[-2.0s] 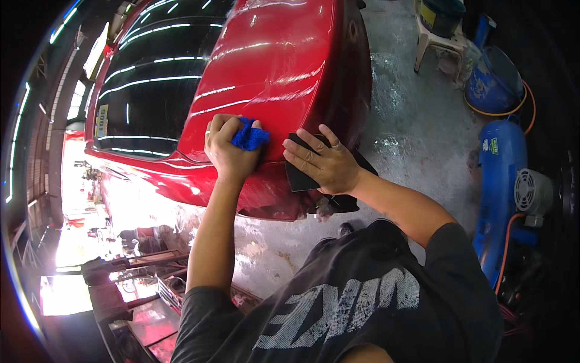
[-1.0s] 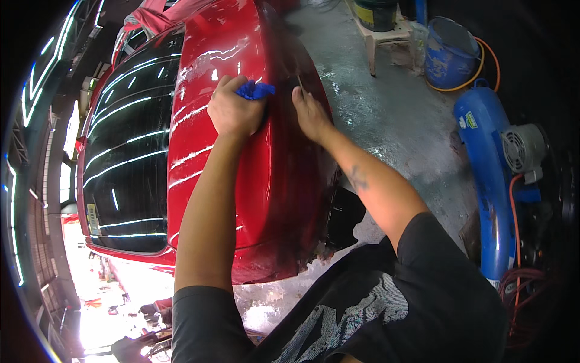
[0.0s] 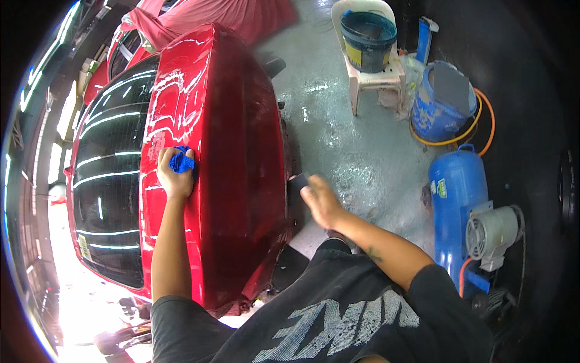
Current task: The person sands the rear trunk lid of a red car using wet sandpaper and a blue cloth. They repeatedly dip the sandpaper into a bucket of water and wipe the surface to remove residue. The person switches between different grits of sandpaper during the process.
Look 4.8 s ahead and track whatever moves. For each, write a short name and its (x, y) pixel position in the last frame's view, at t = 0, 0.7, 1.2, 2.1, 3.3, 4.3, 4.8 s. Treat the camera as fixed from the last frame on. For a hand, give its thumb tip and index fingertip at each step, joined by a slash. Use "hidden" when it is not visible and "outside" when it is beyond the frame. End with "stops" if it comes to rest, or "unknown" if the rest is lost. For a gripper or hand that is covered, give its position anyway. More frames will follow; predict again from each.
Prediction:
blue cloth: (181, 162) (182, 155) (281, 82) hidden (341, 11) (182, 68) (181, 64)
black sandpaper with yellow backing pad: (300, 184) (388, 113) (377, 36) hidden (385, 30) (340, 182) (341, 199)
left hand: (190, 151)/(180, 156) (190, 144)/(182, 153) (276, 75)/(275, 85) (378, 54)/(373, 52) (323, 11)/(337, 6) (190, 61)/(184, 59) (189, 78)/(183, 70)
right hand: (303, 189)/(298, 182) (387, 116)/(389, 112) (380, 40)/(372, 29) (388, 60)/(387, 57) (383, 23)/(381, 25) (339, 178)/(337, 179) (346, 192)/(346, 193)

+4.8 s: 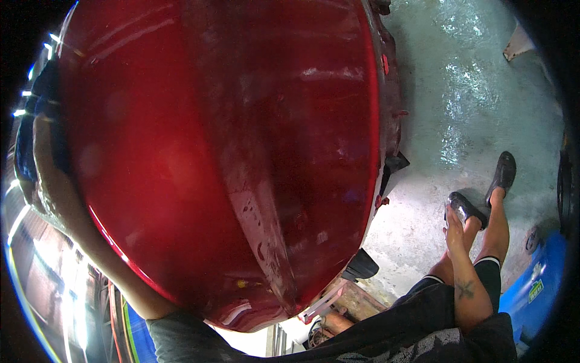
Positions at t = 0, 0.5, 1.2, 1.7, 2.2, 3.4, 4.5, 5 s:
black sandpaper with yellow backing pad: (447, 214) hidden hidden hidden hidden outside outside outside
left hand: (75, 120)/(64, 102) (84, 124)/(74, 106) (82, 122)/(72, 104) (78, 122)/(68, 106) (64, 136)/(55, 119) unknown
right hand: (456, 212)/(457, 205) (456, 211)/(461, 200) (454, 210)/(458, 202) (452, 206)/(454, 199) (450, 204)/(449, 198) (259, 43)/(256, 1) (247, 21)/outside (253, 28)/outside

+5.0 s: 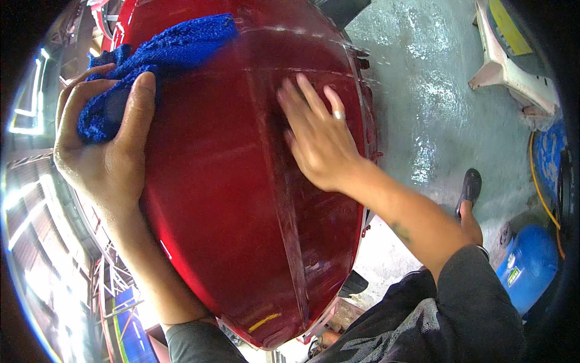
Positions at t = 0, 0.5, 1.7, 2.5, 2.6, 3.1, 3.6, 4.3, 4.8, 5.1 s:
blue cloth: (145, 65) (142, 71) (154, 57) (160, 67) (154, 58) (146, 61) (155, 40) (144, 74) (144, 77) (140, 77)
black sandpaper with yellow backing pad: (288, 96) (297, 106) (337, 95) hidden hidden hidden (394, 125) (352, 97) outside (320, 32)
left hand: (145, 77)/(118, 82) (147, 82)/(117, 89) (148, 72)/(125, 72) (144, 87)/(119, 86) (140, 82)/(119, 83) (130, 80)/(115, 78) (133, 59)/(116, 54) (134, 95)/(110, 106) (151, 104)/(120, 107) (148, 106)/(119, 105)
right hand: (292, 132)/(286, 91) (291, 141)/(286, 102) (333, 131)/(325, 98) (331, 150)/(340, 114) (331, 101)/(340, 69) (377, 67)/(361, 51) (383, 122)/(388, 125) (352, 117)/(356, 97) (261, 16)/outside (318, 49)/(319, 21)

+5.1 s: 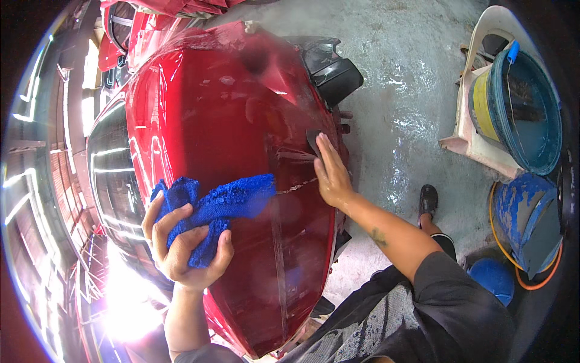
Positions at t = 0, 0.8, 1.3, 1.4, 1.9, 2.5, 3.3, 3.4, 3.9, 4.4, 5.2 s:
blue cloth: (208, 209) (207, 209) (206, 211) (205, 210) (203, 207) (184, 154) (181, 149) (182, 147) (180, 149) (184, 143) (178, 148)
black sandpaper with yellow backing pad: (315, 142) (307, 130) (250, 97) (231, 73) hidden hidden hidden hidden hidden hidden hidden
left hand: (218, 230)/(203, 233) (223, 230)/(208, 231) (224, 233)/(205, 232) (224, 233)/(206, 233) (211, 225)/(198, 223) (179, 172)/(170, 153) (167, 166)/(165, 145) (165, 163)/(165, 144) (163, 164)/(165, 149) (165, 161)/(166, 143) (160, 163)/(162, 146)
right hand: (312, 156)/(317, 131) (302, 150)/(304, 121) (254, 124)/(253, 88) (230, 95)/(229, 59) (215, 69)/(216, 39) (311, 171)/(321, 146) (305, 179)/(313, 154) (269, 164)/(276, 132) (278, 149)/(287, 124) (324, 170)/(333, 151) (325, 178)/(333, 158)

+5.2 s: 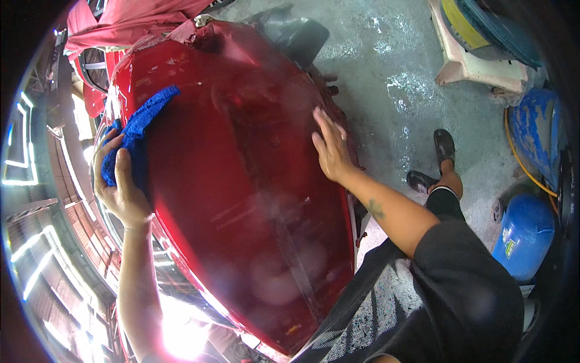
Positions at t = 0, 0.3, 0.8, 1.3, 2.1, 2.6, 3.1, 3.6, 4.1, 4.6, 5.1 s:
blue cloth: (135, 131) (134, 131) (135, 127) (134, 129) (133, 128) (135, 129) (135, 128) (137, 83) (137, 80) stops
black sandpaper with yellow backing pad: hidden (309, 99) (305, 103) (304, 103) (302, 101) (320, 99) (335, 98) (353, 98) (279, 88) (219, 72) (232, 76)
left hand: (117, 147)/(121, 134) (122, 147)/(122, 136) (124, 140)/(122, 133) (124, 140)/(122, 133) (125, 141)/(121, 135) (125, 146)/(123, 138) (142, 137)/(123, 134) (134, 103)/(123, 90) (133, 87)/(117, 98) stops
right hand: (315, 136)/(317, 112) (310, 109)/(310, 90) (301, 123)/(304, 101) (255, 121)/(254, 90) (305, 109)/(303, 93) (275, 96)/(279, 80) (342, 92)/(332, 90) (348, 104)/(354, 91) (273, 87)/(274, 65) (215, 83)/(213, 59) (234, 88)/(229, 66)

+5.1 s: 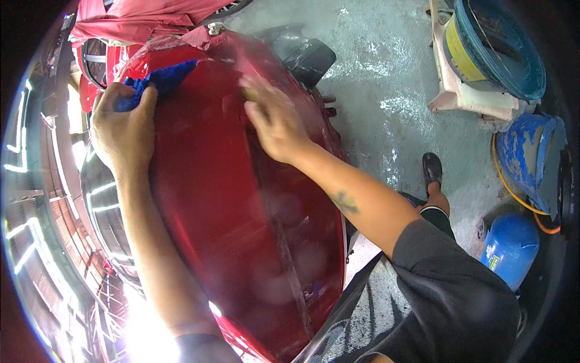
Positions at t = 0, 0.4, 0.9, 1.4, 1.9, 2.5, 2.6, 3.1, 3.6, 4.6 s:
black sandpaper with yellow backing pad: (248, 93) (322, 120) (318, 120) (334, 122) (329, 133) (264, 87) (281, 103) (308, 113) (244, 100) (264, 133)
left hand: (150, 92)/(132, 98) (147, 89)/(130, 96) (146, 84)/(127, 93) (147, 80)/(128, 91) (146, 86)/(131, 96) (149, 84)/(131, 92) (148, 88)/(132, 97) (147, 88)/(128, 95) stops
right hand: (249, 107)/(246, 84) (318, 122)/(319, 112) (312, 124)/(314, 112) (329, 122)/(332, 113) (326, 134)/(324, 125) (256, 95)/(258, 77) (281, 108)/(277, 90) (305, 115)/(304, 103) (240, 110)/(243, 83) (265, 139)/(266, 113)

